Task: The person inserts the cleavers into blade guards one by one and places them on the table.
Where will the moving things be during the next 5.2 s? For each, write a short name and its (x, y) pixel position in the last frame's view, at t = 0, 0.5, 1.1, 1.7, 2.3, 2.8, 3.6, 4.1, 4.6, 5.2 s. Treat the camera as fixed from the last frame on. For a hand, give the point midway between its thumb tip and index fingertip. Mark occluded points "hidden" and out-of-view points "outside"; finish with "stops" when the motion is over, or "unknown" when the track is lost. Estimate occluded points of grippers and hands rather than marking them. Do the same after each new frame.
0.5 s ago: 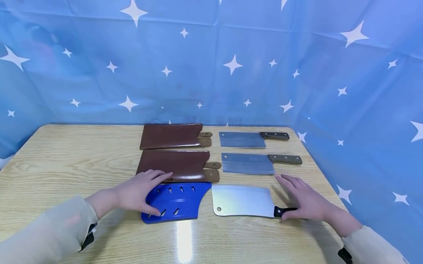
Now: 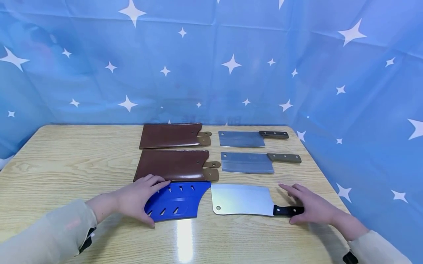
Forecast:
blue plastic blade guard: (174, 200) (172, 202) (175, 185) (175, 180) stops
shiny cleaver with black handle: (255, 201) (257, 203) (260, 182) (258, 180) (260, 179) (260, 179) (259, 180) (258, 178) (256, 178) (254, 177)
left hand: (169, 203) (166, 204) (165, 189) (167, 184) (167, 184) (167, 184) (166, 186) stops
right hand: (288, 204) (297, 214) (303, 200) (302, 198) (303, 197) (303, 197) (303, 198) (301, 195) (299, 193) (297, 193)

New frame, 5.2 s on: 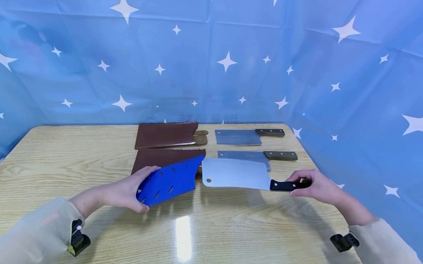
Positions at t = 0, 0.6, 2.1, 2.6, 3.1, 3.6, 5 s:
blue plastic blade guard: (169, 181) (171, 190) (181, 189) (184, 193) (183, 199) stops
shiny cleaver with black handle: (251, 175) (247, 184) (214, 189) (215, 193) (213, 200) stops
left hand: (161, 187) (163, 193) (172, 191) (175, 195) (175, 202) (173, 192) (166, 163)
right hand: (294, 191) (287, 193) (252, 191) (260, 195) (257, 202) (257, 193) (285, 156)

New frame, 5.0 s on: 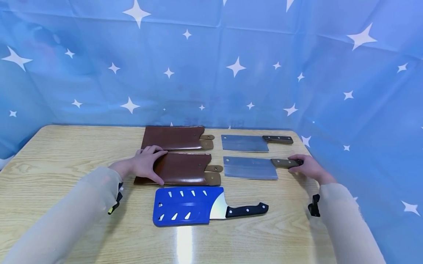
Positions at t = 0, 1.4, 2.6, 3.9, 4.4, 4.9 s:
brown leather sheath: (178, 169) (178, 167) (183, 167) (188, 163) (189, 161) (191, 160)
cleaver with light wooden handle: (264, 167) (270, 162) (254, 167) (236, 159) (231, 156) (230, 154)
left hand: (171, 167) (167, 168) (172, 167) (177, 162) (179, 159) (181, 158)
right hand: (293, 164) (307, 162) (287, 161) (264, 154) (256, 151) (252, 151)

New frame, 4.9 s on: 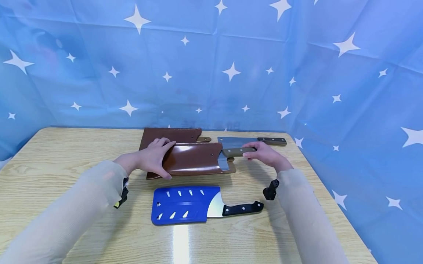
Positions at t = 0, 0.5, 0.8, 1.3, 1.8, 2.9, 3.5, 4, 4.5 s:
brown leather sheath: (188, 160) (188, 160) (192, 161) (190, 164) (189, 167) stops
cleaver with light wooden handle: (227, 155) (225, 155) (228, 155) (225, 157) (224, 162) stops
brown leather sheath: (174, 136) (174, 136) (174, 136) (174, 136) (174, 136) (174, 136) (174, 138) (172, 138) (162, 139)
left hand: (179, 158) (179, 159) (183, 160) (181, 163) (181, 168) (170, 137) (169, 133) (168, 140) (153, 144)
right hand: (247, 152) (243, 154) (238, 153) (234, 157) (236, 163) (252, 145) (268, 137) (270, 139) (276, 144)

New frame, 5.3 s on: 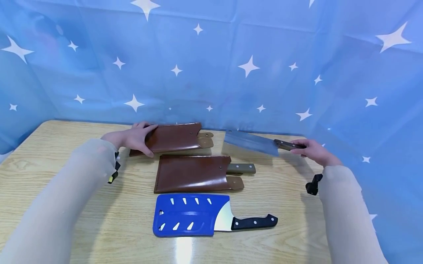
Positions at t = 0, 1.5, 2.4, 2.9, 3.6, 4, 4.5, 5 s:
brown leather sheath: (171, 139) (184, 138) (190, 140) (193, 140) (199, 141) (200, 140) stops
cleaver with dark wooden handle: (265, 145) (261, 144) (248, 142) (241, 141) (238, 139) stops
left hand: (161, 140) (175, 139) (181, 139) (184, 139) (189, 140) (191, 139) (195, 139) (195, 139)
right hand: (295, 147) (290, 143) (276, 138) (268, 137) (258, 135) (254, 135) (246, 135) (246, 137)

